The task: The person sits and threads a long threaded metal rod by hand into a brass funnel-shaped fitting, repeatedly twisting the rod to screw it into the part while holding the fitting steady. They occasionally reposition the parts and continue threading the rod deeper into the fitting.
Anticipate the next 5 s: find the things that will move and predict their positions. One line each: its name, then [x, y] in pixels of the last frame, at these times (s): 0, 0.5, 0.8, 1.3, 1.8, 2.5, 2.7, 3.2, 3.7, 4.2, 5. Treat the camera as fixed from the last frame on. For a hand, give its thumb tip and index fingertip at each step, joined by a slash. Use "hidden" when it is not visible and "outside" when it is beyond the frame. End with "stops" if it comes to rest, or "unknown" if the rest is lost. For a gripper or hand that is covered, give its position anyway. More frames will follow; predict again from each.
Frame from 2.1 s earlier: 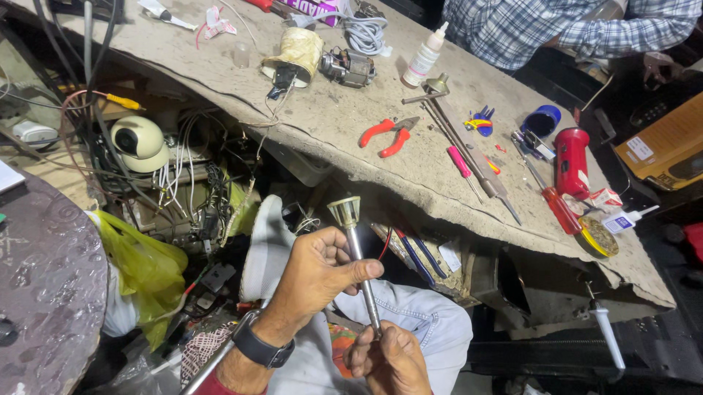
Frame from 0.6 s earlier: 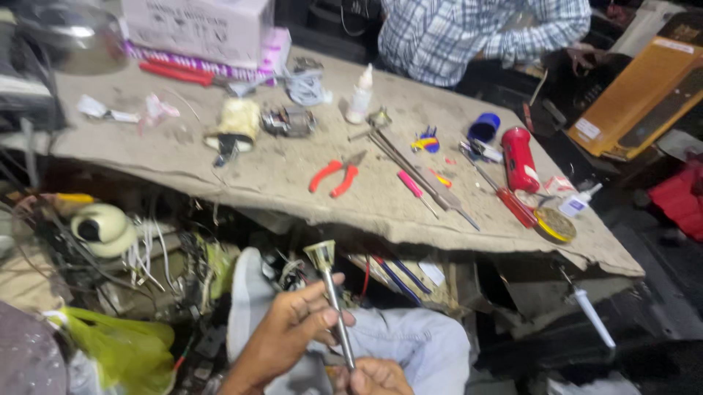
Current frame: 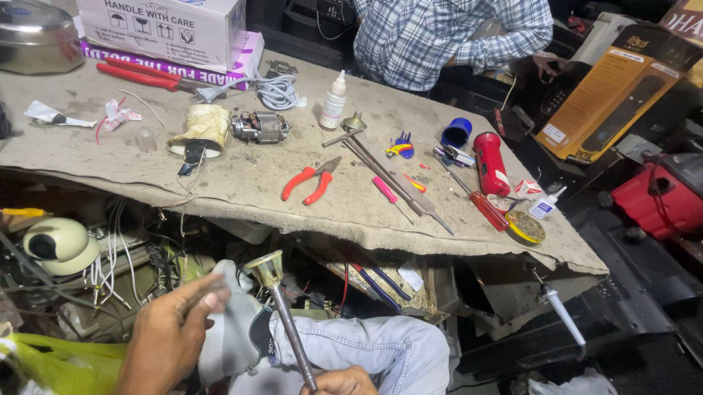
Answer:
metal rod with brass funnel-shaped fitting: [287, 320] [280, 313] [280, 316] [286, 315] [299, 300] [281, 307] [277, 304] [287, 308] [295, 312] [306, 320] [303, 319]
left hand: [219, 291]/[218, 275] [283, 318]/[296, 303] [290, 319]/[283, 311] [289, 310]/[286, 293] [290, 318]/[310, 282] [282, 310]/[293, 289] [296, 299]/[285, 294] [296, 304]/[281, 295] [290, 306]/[297, 277] [307, 308]/[293, 299] [307, 310]/[299, 300]
right hand: [316, 389]/outside [312, 380]/outside [302, 394]/[304, 385] [315, 377]/[327, 375] [332, 376]/[319, 379] [318, 375]/[313, 373] [314, 378]/[313, 373] [313, 381]/[313, 375] [338, 376]/[320, 389] [328, 380]/[331, 369] [332, 394]/[332, 346]

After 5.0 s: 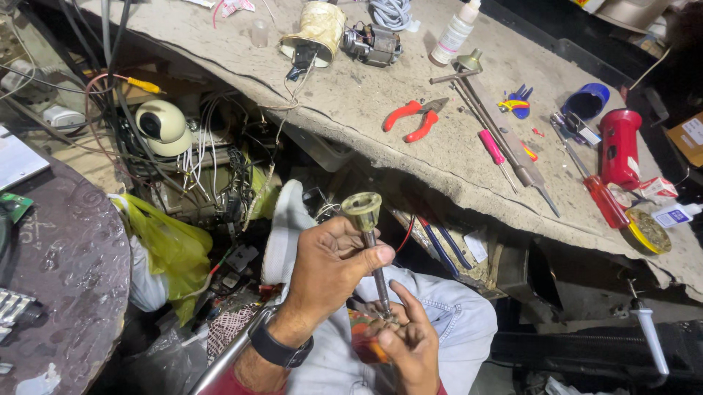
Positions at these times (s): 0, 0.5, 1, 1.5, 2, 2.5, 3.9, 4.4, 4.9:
metal rod with brass funnel-shaped fitting: [375, 258] [375, 259] [379, 270] [382, 265] [381, 264] [381, 265] [383, 303] stops
left hand: [387, 252]/[379, 239] [389, 254]/[378, 242] [382, 245]/[378, 238] [376, 242]/[386, 230] [377, 237]/[390, 232] [376, 237]/[392, 234] [399, 271]/[397, 240] [400, 266]/[397, 237] [401, 271]/[397, 244]
right hand: [386, 335]/[391, 291] [397, 328]/[387, 309] [393, 362]/[408, 332] [407, 346]/[403, 328] [392, 342]/[402, 324] [402, 342]/[401, 323] [405, 255]/[403, 234] [404, 249]/[400, 234] [406, 254]/[408, 238]

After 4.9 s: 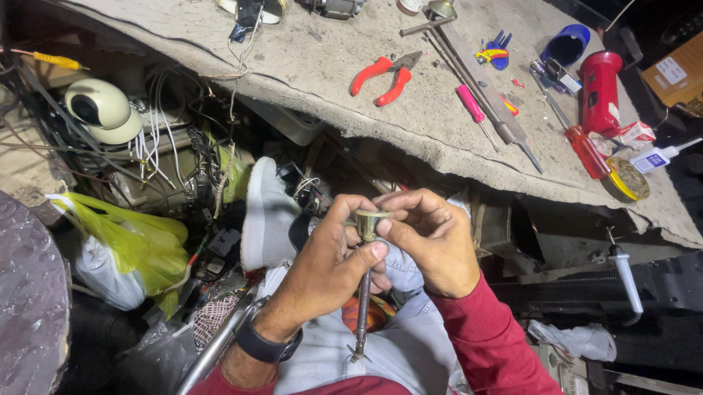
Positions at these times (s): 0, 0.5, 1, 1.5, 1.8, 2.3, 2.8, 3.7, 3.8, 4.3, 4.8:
metal rod with brass funnel-shaped fitting: [365, 279] [363, 279] [363, 264] [361, 264] [366, 271] [363, 274] [366, 274] [364, 266] [363, 267] [369, 275] [366, 277]
left hand: [382, 245]/[375, 216] [377, 244]/[373, 214] [372, 234]/[361, 200] [370, 234]/[359, 200] [380, 242]/[373, 209] [375, 247]/[369, 215] [378, 246]/[374, 216] [373, 233]/[363, 200] [371, 233]/[359, 202] [381, 246]/[375, 216] [378, 245]/[374, 215]
right hand: [385, 226]/[386, 209] [400, 226]/[390, 203] [381, 328]/[351, 317] [378, 322]/[366, 280] [393, 236]/[396, 209] [376, 225]/[382, 211] [411, 231]/[407, 203] [380, 336]/[370, 322] [380, 333]/[368, 318] [392, 235]/[399, 205] [379, 227]/[384, 213]

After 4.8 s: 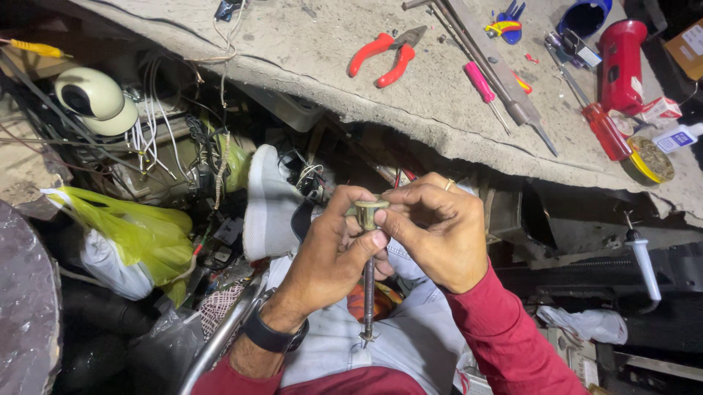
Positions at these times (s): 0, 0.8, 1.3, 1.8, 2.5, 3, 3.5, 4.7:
right hand: [382, 217]/[387, 202] [417, 230]/[415, 200] [399, 322]/[386, 314] [399, 294]/[395, 259] [413, 255]/[416, 222] [386, 219]/[389, 197] [423, 235]/[421, 195] [405, 234]/[413, 209]

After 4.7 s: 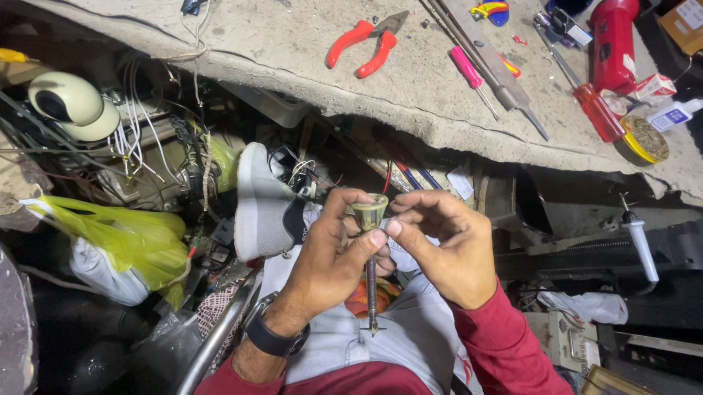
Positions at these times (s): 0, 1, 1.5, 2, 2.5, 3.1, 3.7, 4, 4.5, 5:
left hand: [381, 234]/[374, 205] [378, 226]/[372, 196] [375, 225]/[362, 191] [376, 223]/[363, 192] [369, 221]/[357, 187] [378, 227]/[369, 195] [387, 238]/[379, 205] [384, 238]/[381, 203] [384, 239]/[379, 210] [387, 244]/[385, 216]
right hand: [394, 227]/[401, 201] [406, 270]/[388, 253] [388, 326]/[381, 311] [385, 330]/[384, 312] [388, 319]/[372, 315] [391, 319]/[377, 319] [414, 244]/[424, 211] [389, 229]/[401, 200] [390, 224]/[396, 204] [393, 231]/[401, 212]

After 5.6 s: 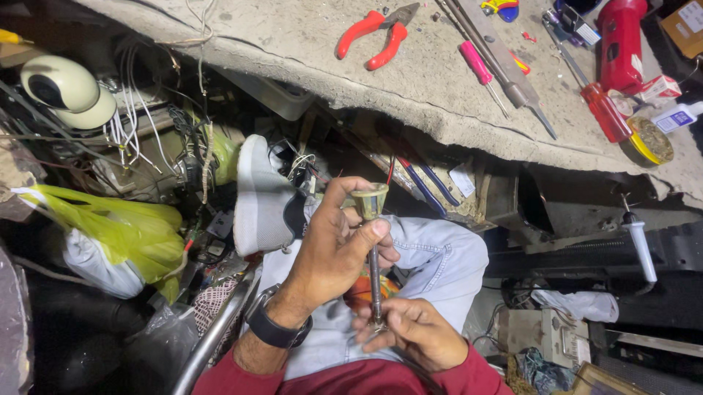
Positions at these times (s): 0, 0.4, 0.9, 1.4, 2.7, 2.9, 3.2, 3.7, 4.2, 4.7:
metal rod with brass funnel-shaped fitting: [373, 258] [375, 260] [379, 267] [378, 272] [379, 273] [378, 275] [381, 270] stops
left hand: [382, 224]/[375, 193] [386, 229]/[378, 197] [391, 238]/[387, 207] [392, 248]/[392, 215] [393, 243]/[390, 217] [391, 244]/[388, 219] [393, 238]/[386, 211] [393, 237]/[383, 203] [395, 243]/[389, 213] [393, 238]/[386, 206]
right hand: [394, 313]/[366, 313] [382, 321]/[363, 316] [399, 230]/[405, 202] [398, 232]/[404, 213] [398, 231]/[404, 214] [396, 226]/[403, 214] [447, 249]/[425, 225] [391, 333]/[377, 327] [419, 264]/[420, 240] [384, 313]/[372, 299]

